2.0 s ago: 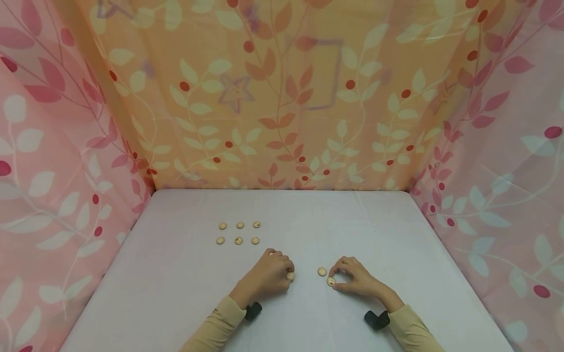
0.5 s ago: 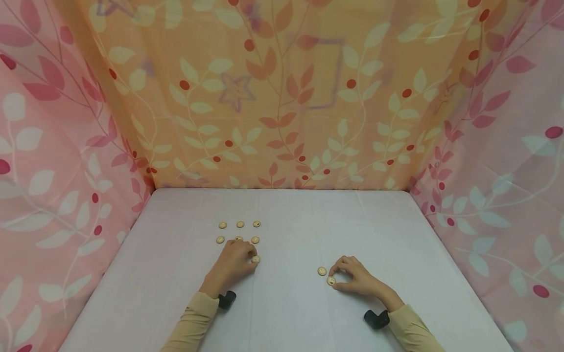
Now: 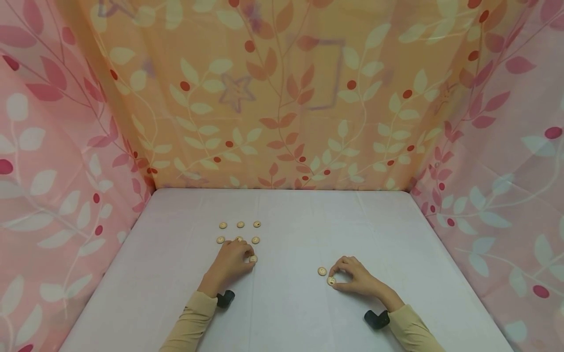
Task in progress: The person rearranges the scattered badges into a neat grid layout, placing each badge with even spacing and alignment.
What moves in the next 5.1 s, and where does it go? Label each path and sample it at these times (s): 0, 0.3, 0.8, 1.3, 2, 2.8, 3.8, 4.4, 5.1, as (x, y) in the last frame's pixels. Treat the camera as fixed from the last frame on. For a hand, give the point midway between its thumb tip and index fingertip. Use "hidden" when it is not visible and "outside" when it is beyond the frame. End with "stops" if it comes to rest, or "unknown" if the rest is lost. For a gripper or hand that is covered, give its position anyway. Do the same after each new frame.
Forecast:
round cream badge: (322, 271) (322, 271) (322, 271) (322, 271) (322, 271) (322, 271) (321, 272) (320, 272) (305, 269)
left hand: (251, 261) (251, 260) (252, 259) (267, 261) (299, 271) (319, 276) (323, 275) (320, 275) (305, 271)

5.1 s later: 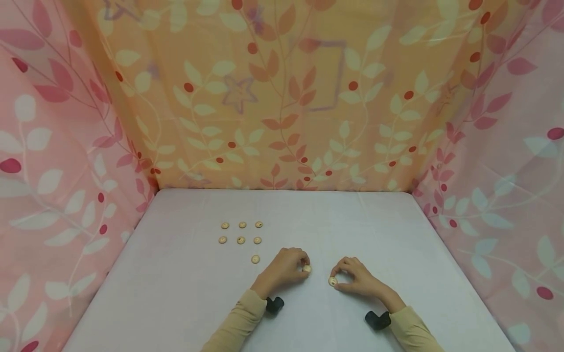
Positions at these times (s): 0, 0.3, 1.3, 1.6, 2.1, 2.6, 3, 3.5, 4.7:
round cream badge: (307, 269) (298, 264) (268, 257) (255, 255) (237, 255) (221, 256) stops
round cream badge with dark mark: (333, 281) (333, 281) (333, 281) (333, 281) (333, 281) (333, 281) (332, 280) (308, 271) (250, 257)
left hand: (306, 271) (298, 267) (266, 258) (255, 257) (236, 257) (220, 258) stops
right hand: (333, 284) (333, 283) (333, 284) (333, 283) (334, 284) (334, 283) (332, 284) (308, 274) (248, 259)

